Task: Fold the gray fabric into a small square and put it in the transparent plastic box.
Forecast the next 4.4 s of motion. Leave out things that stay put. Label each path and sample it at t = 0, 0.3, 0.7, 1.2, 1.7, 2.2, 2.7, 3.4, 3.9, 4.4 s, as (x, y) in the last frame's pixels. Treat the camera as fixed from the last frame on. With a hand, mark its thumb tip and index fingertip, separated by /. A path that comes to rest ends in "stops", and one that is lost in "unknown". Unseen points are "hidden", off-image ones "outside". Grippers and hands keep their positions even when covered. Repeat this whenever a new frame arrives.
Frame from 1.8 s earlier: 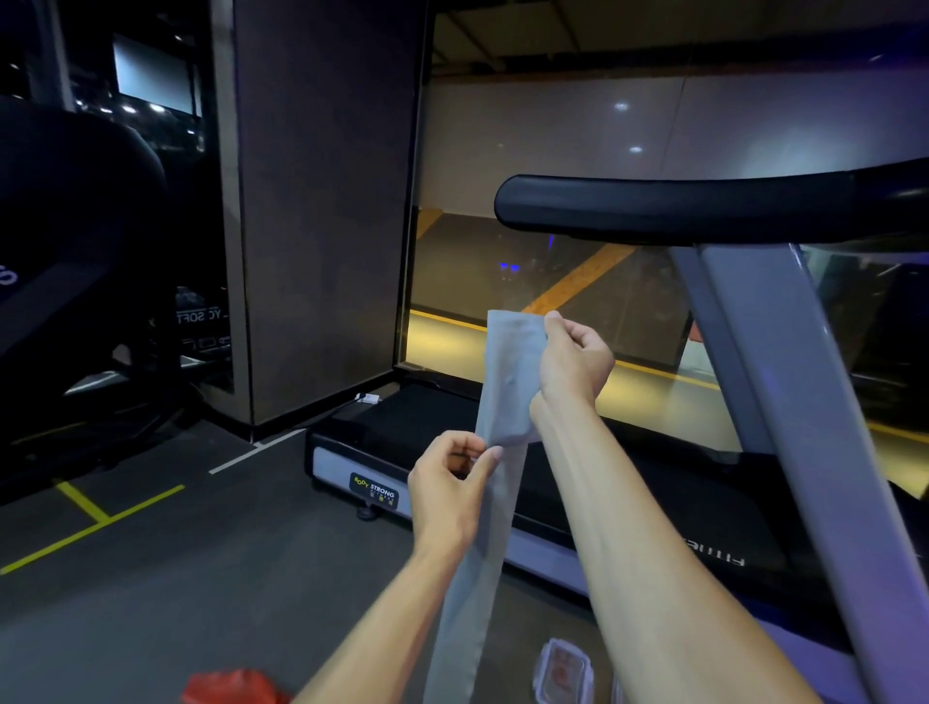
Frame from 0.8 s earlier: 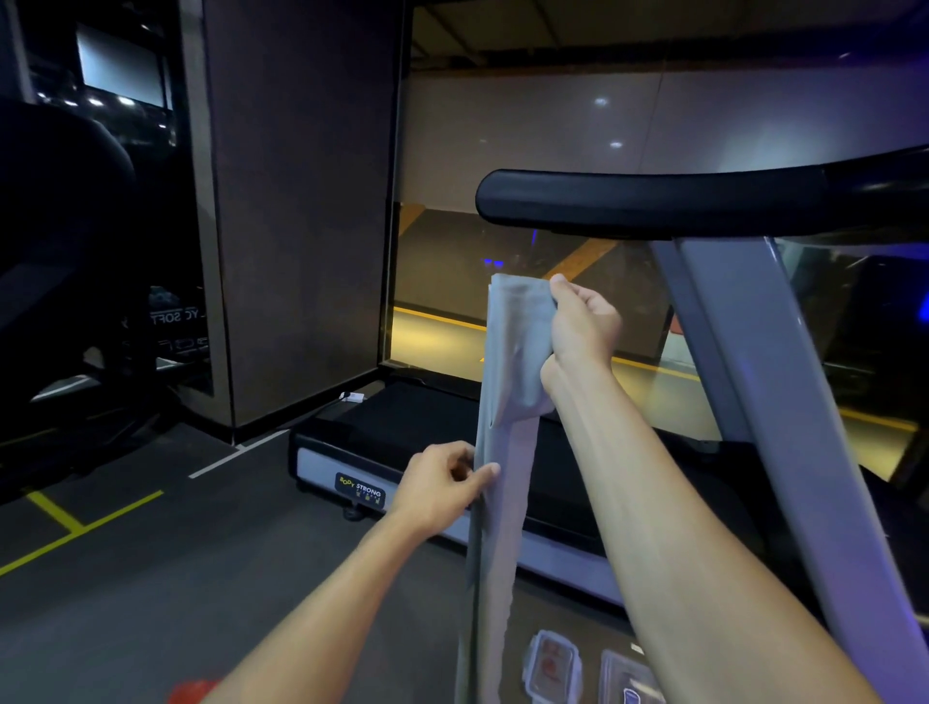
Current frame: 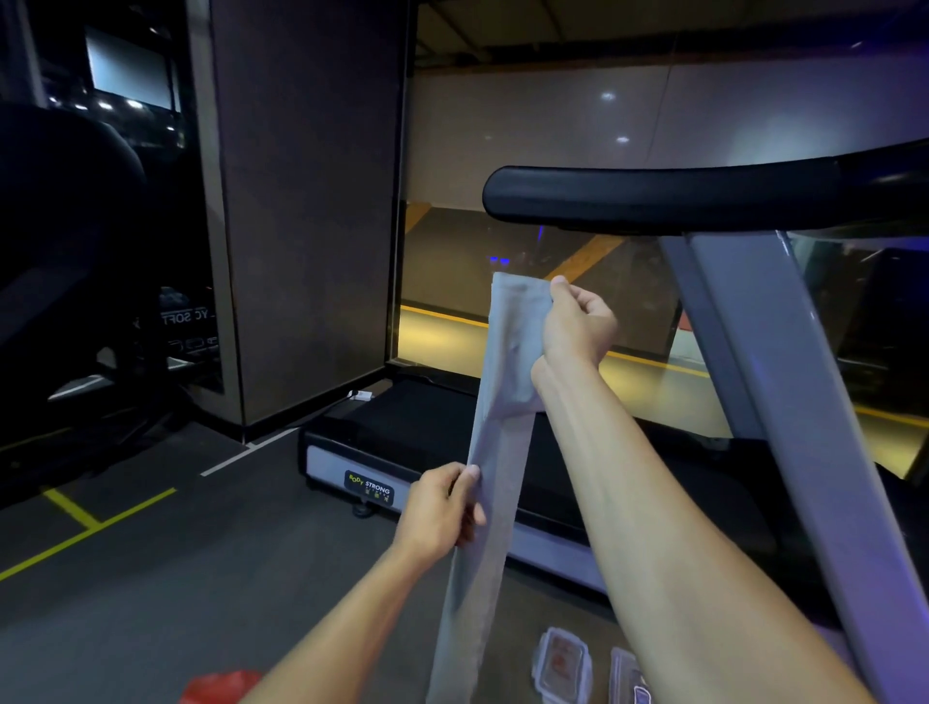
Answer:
left hand: (471, 467)/(473, 502) (482, 476)/(463, 462) (505, 463)/(491, 477) (513, 437)/(515, 455) (490, 459)/(494, 475) (473, 483)/(459, 465) (472, 478)/(475, 487) (458, 477)/(461, 491) (458, 487)/(469, 482) (472, 504)/(478, 503)

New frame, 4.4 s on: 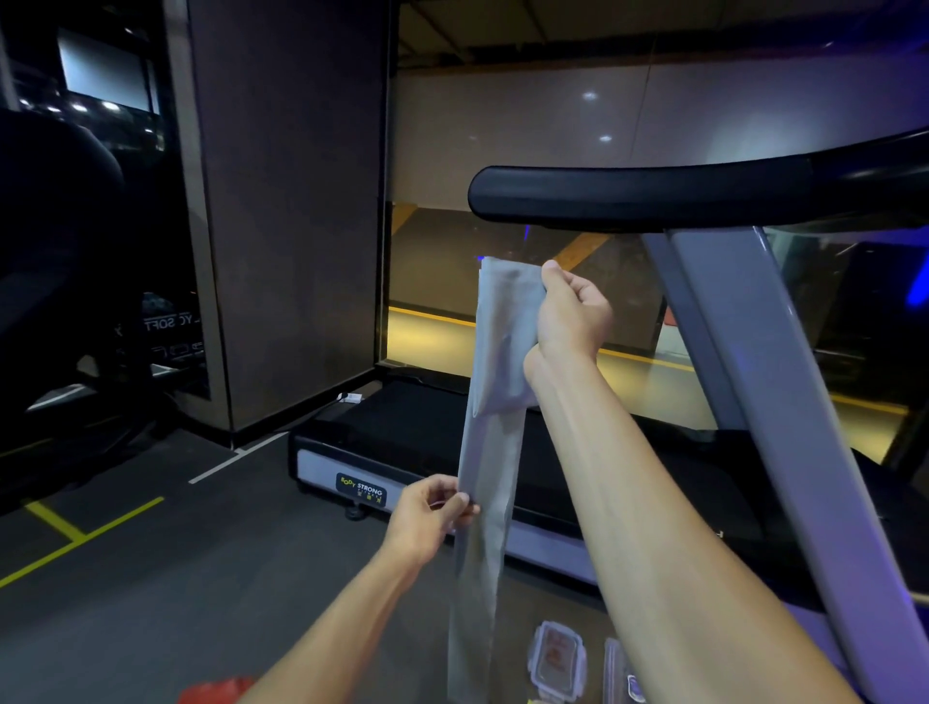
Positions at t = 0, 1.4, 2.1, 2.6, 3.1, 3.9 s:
gray fabric strip: (496, 424) (469, 501) (477, 481) (491, 494) (476, 479) (491, 462)
left hand: (464, 500)/(471, 499) (427, 431)/(439, 410) (459, 400)/(470, 388) (506, 417)/(490, 384) (480, 403)/(477, 377) (428, 401)/(430, 375)
right hand: (545, 265)/(541, 276) (521, 440)/(521, 450) (531, 397)/(525, 408) (536, 391)/(531, 400) (526, 390)/(525, 399) (502, 362)/(518, 363)

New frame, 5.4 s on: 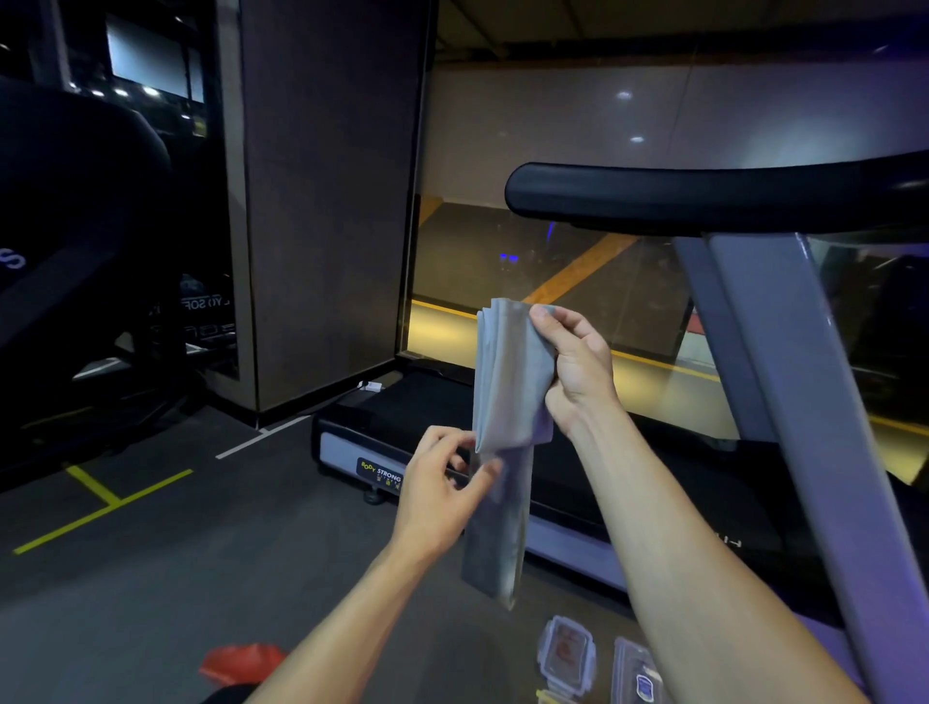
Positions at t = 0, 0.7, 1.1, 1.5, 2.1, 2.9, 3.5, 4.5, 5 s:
gray fabric strip: (507, 421) (517, 427) (519, 428) (517, 430) (495, 410) (488, 413) (497, 424) (508, 416) (504, 421)
left hand: (495, 460)/(489, 448) (497, 464)/(496, 461) (495, 463)/(498, 457) (482, 464)/(483, 453) (473, 499)/(460, 518) (450, 539)/(434, 571) (468, 591)/(461, 610) (487, 474)/(485, 479) (462, 484)/(449, 464)

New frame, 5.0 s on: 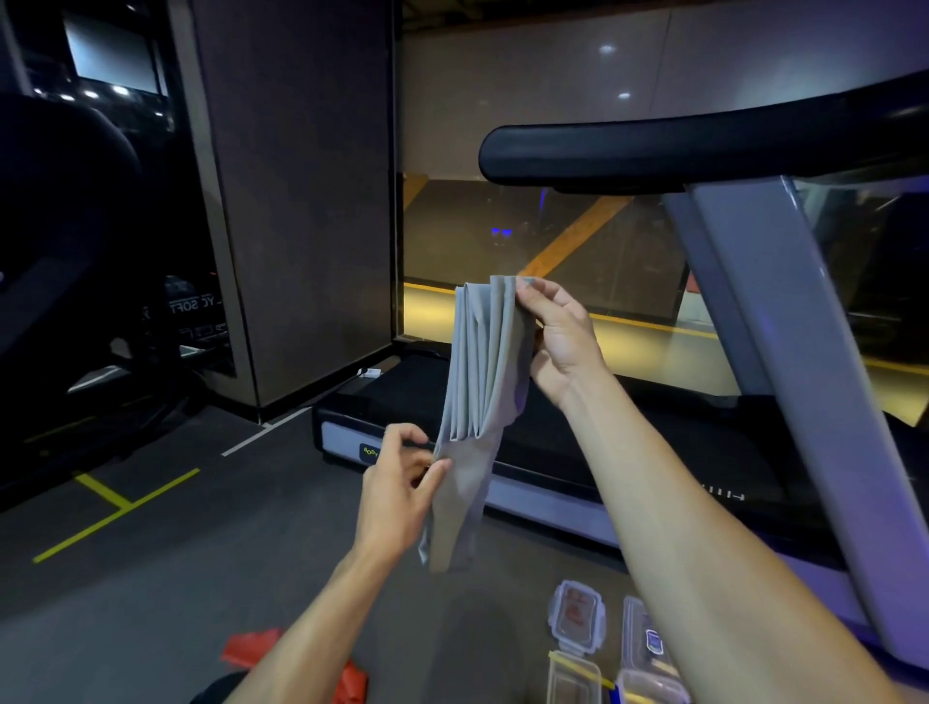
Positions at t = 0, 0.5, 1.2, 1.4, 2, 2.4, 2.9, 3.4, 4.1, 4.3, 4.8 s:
gray fabric strip: (480, 395) (485, 390) (482, 525) (491, 591) (524, 587) (490, 559) (493, 537) (487, 494) (487, 508) (488, 498) (491, 468)
left hand: (444, 461)/(429, 442) (450, 476)/(453, 478) (419, 437)/(420, 445) (427, 476)/(424, 442) (452, 477)/(425, 450) (454, 516)/(427, 434) (462, 533)/(435, 427) (452, 411)/(460, 399) (461, 453)/(458, 410) (457, 446)/(458, 404) (462, 438)/(462, 410)
right hand: (511, 287)/(517, 288) (516, 284)/(520, 286) (497, 451)/(503, 446) (504, 514)/(518, 511) (522, 529)/(526, 512) (526, 522)/(532, 504) (526, 467)/(538, 459) (511, 420)/(523, 423) (509, 427)/(523, 432) (505, 430)/(526, 431) (501, 420)/(518, 418)

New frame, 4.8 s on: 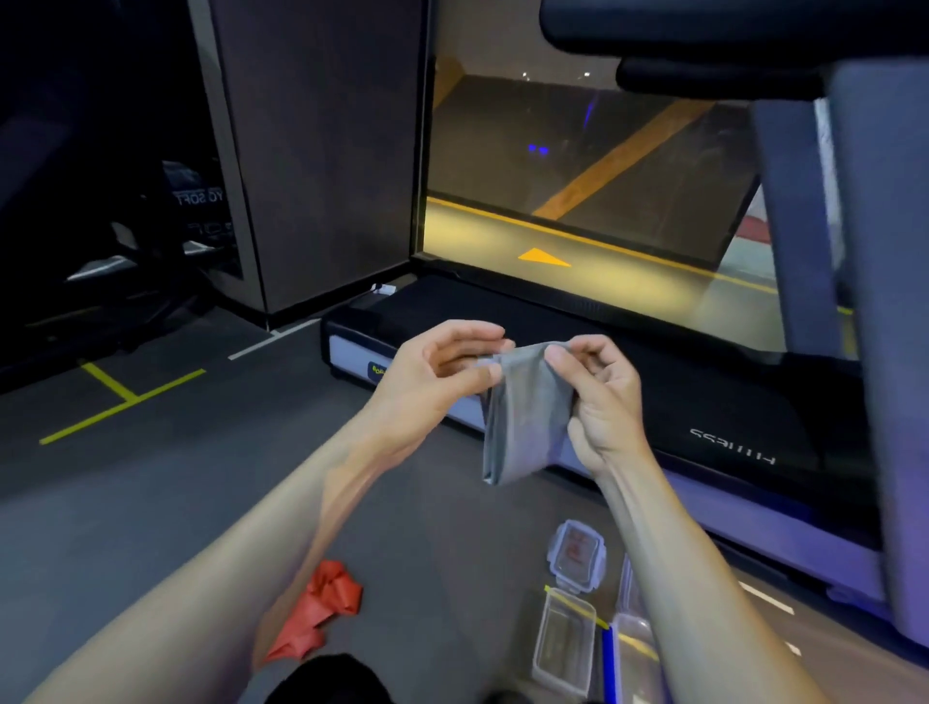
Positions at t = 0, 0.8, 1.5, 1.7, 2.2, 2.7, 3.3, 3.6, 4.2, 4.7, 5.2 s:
gray fabric strip: (525, 414) (480, 428) (461, 514) (453, 531) (440, 532) (439, 536) (447, 542) (446, 537) (444, 531) (443, 532) (440, 524)
left hand: (491, 372)/(495, 336) (448, 438)/(454, 427) (435, 510)/(451, 500) (429, 521)/(446, 518) (420, 509)/(431, 498) (417, 496)/(422, 488) (426, 573)/(437, 566) (418, 587)/(436, 575) (440, 542)/(446, 533) (440, 552)/(443, 540) (420, 539)/(417, 508)
right hand: (545, 354)/(567, 353) (490, 380)/(495, 387) (469, 478)/(472, 481) (464, 496)/(466, 500) (455, 508)/(454, 510) (452, 517)/(449, 517) (459, 522)/(460, 520) (454, 517)/(461, 514) (443, 512)/(448, 507) (448, 517)/(449, 515) (446, 522)/(448, 520)

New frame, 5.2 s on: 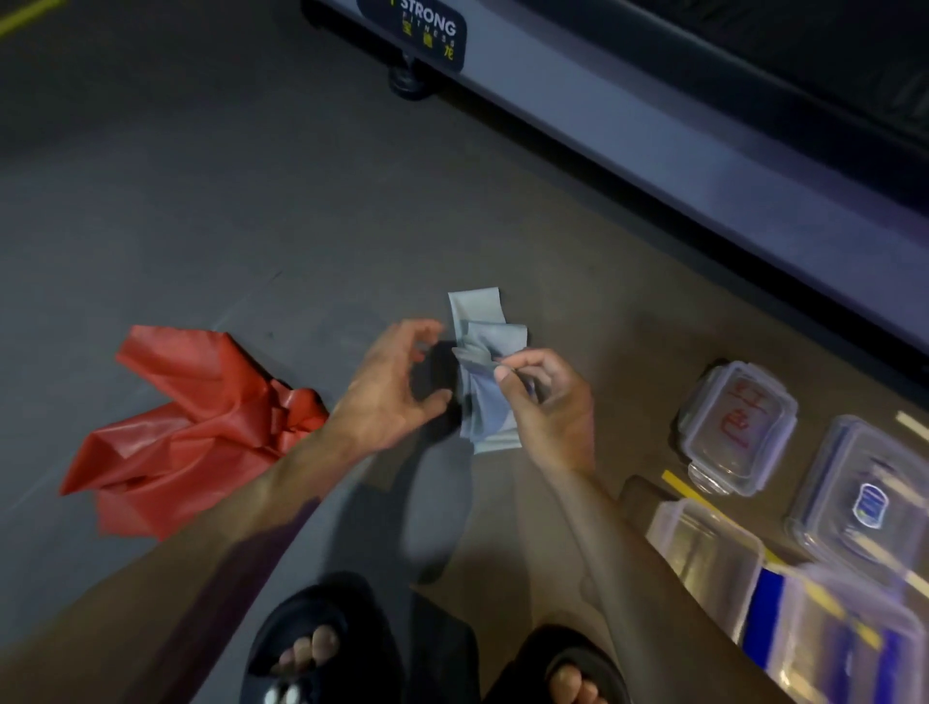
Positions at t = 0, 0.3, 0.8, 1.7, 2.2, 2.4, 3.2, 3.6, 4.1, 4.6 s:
gray fabric strip: (486, 377) (486, 400) (514, 510) hidden hidden hidden hidden hidden hidden hidden
left hand: (446, 394)/(442, 335) (469, 416)/(484, 363) (490, 433)/(502, 423) unknown
right hand: (501, 373)/(506, 374) (505, 395)/(509, 394) (596, 437)/(612, 439) unknown

